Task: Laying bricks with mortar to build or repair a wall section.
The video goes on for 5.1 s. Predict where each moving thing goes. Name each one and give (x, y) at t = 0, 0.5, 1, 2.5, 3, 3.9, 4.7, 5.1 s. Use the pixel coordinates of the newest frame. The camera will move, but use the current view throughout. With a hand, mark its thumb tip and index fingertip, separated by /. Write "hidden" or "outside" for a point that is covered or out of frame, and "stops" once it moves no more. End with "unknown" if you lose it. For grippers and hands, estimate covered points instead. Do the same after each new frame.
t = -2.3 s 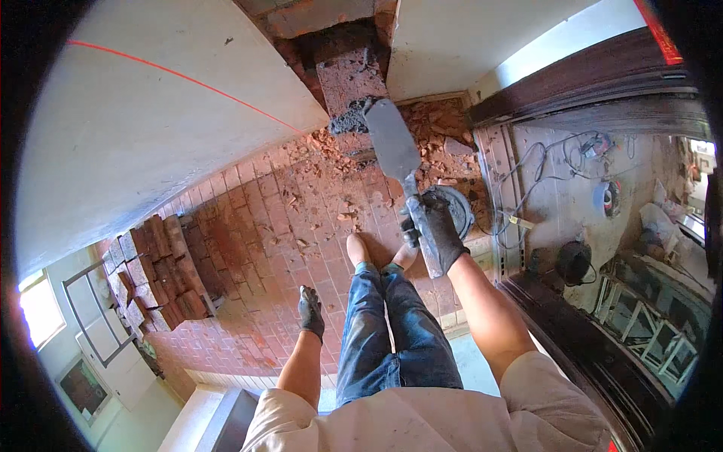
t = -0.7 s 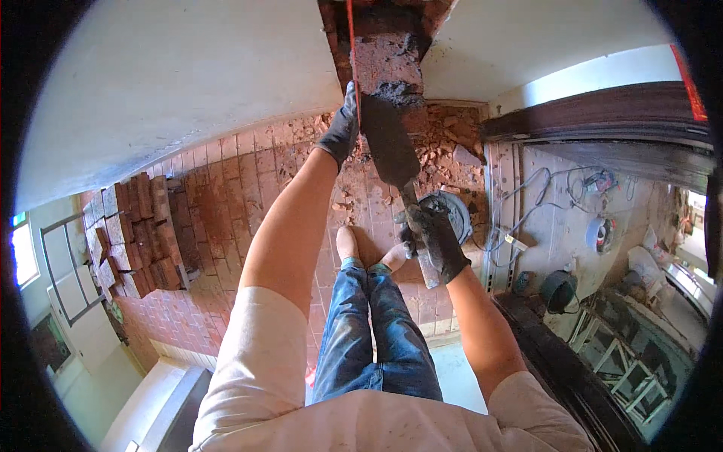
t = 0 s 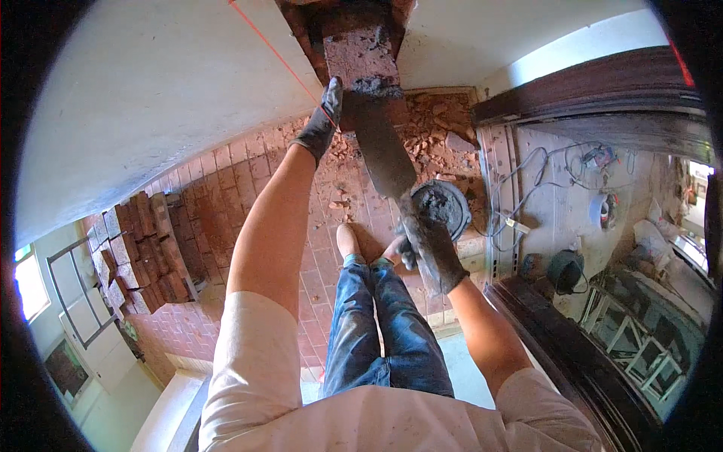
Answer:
metal brick trowel: (396, 183) (417, 195) (394, 182) (404, 273) (384, 234) (386, 233) (341, 244) (335, 196)
left hand: (331, 82)/(339, 79) (315, 65)/(328, 67) (262, 207)/(279, 210) (400, 118)/(423, 111) (397, 114)/(416, 112) (395, 112)/(414, 107) (389, 116)/(420, 95) (383, 114)/(415, 108)
right hand: (407, 212)/(400, 232) (431, 231)/(426, 236) (427, 217)/(425, 205) (411, 237)/(418, 225) (391, 183)/(395, 177) (392, 188)/(397, 183) (310, 259)/(317, 251) (284, 239)/(311, 231)

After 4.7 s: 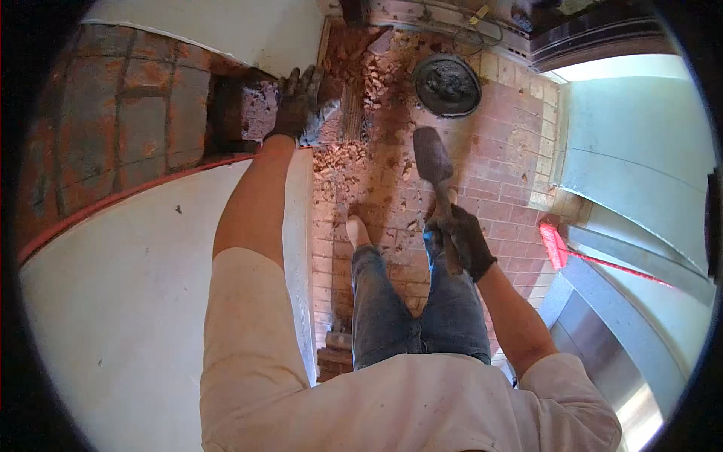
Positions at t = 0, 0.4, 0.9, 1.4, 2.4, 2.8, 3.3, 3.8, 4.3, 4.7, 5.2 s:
metal brick trowel: (438, 181) (389, 168) (372, 167) (378, 153) (372, 125) (378, 147) (373, 159) (415, 221) (374, 178) (352, 171) (359, 168)
left hand: (332, 99)/(319, 68) (329, 104)/(331, 74) (342, 103)/(336, 66) (333, 83)/(326, 66) (339, 85)/(334, 72) (336, 117)/(336, 77) (334, 121)/(334, 77) (316, 123)/(293, 91) (341, 360)/(325, 355) (379, 373)/(369, 372) (375, 374)/(366, 371)
right hand: (440, 215)/(436, 205) (410, 228)/(414, 201) (392, 233)/(398, 204) (386, 205)/(387, 184) (400, 205)/(405, 169) (414, 237)/(413, 199) (410, 242)/(406, 207) (446, 292)/(444, 265) (428, 211)/(420, 184) (413, 198)/(399, 172) (428, 211)/(418, 185)

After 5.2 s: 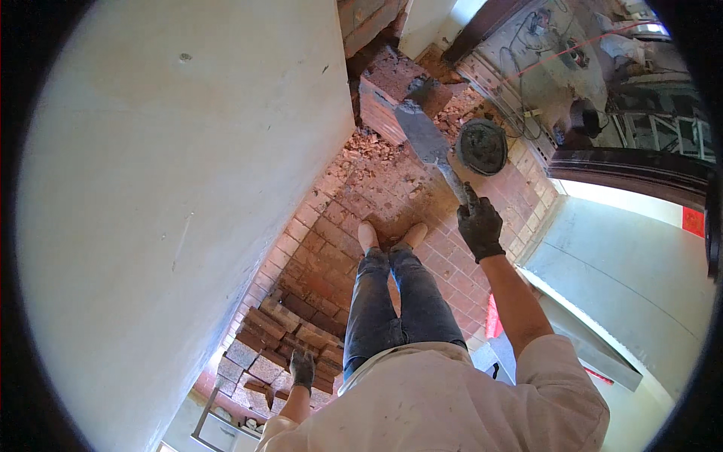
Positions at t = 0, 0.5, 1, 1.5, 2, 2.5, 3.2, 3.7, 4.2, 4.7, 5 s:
metal brick trowel: (435, 153) (417, 188) (466, 225) (493, 157) (496, 160) (498, 165) (482, 159) (490, 167) (517, 162) (443, 95) (495, 136)
left hand: (308, 352)/(297, 347) (299, 337)/(296, 334) (370, 313)/(373, 317) (479, 244)/(468, 231) (477, 240)/(466, 225) (478, 239)/(467, 226) (477, 243)/(467, 229) (478, 240)/(469, 227) (478, 241)/(465, 233) (461, 249)/(445, 246) (471, 240)/(456, 234)
right hand: (464, 207)/(469, 185) (415, 220)/(415, 206) (498, 239)/(491, 232) (497, 163)/(498, 169) (503, 164)/(509, 171) (502, 166)/(506, 177) (487, 165)/(488, 172) (501, 182)/(499, 179) (527, 174)/(527, 182) (464, 119)/(461, 114) (509, 162)/(506, 156)

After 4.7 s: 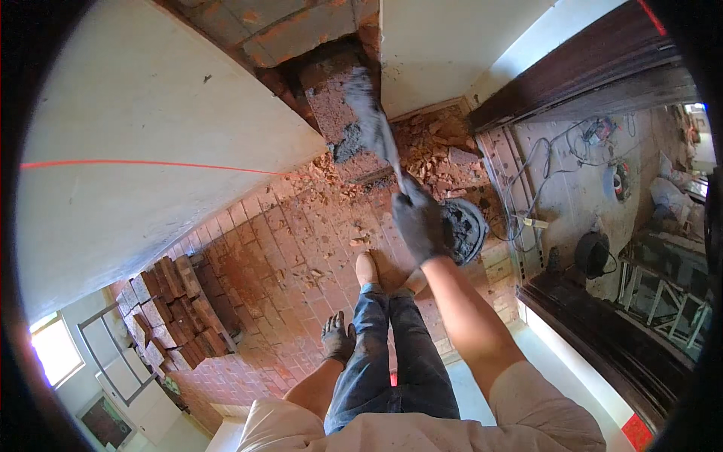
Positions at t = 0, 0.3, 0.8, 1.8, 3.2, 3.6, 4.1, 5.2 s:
metal brick trowel: (391, 153) (450, 232) (441, 251) (451, 258) (393, 85) (400, 66) (393, 88) (404, 115)
left hand: (353, 326)/(341, 313) (370, 323)/(359, 307) (369, 327)/(365, 308) (371, 323)/(370, 307) (331, 393)/(323, 392) (347, 398)/(337, 397) (344, 394)/(335, 393) (331, 383)/(322, 380)
right hand: (402, 195)/(404, 186) (448, 272)/(449, 261) (448, 255)/(443, 265) (448, 274)/(448, 276) (455, 97)/(433, 85) (433, 89)/(417, 73) (431, 87)/(423, 84) (440, 113)/(431, 110)

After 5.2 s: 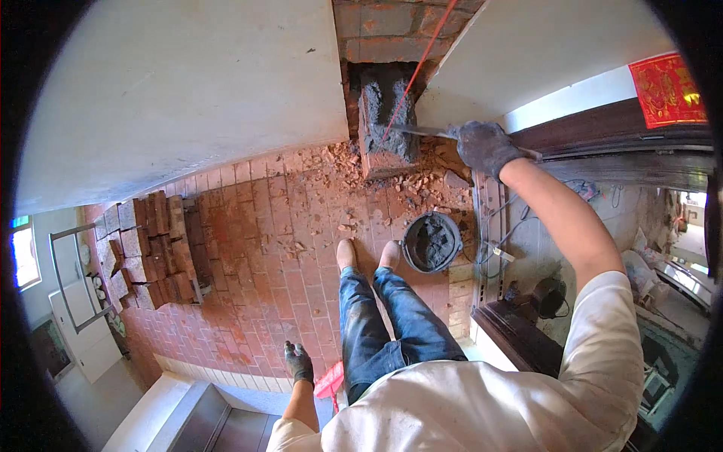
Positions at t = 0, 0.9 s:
metal brick trowel: (436, 133) (429, 161)
left hand: (297, 345)/(288, 342) (282, 333)/(273, 328)
right hand: (461, 141)/(455, 136) (460, 174)/(455, 170)

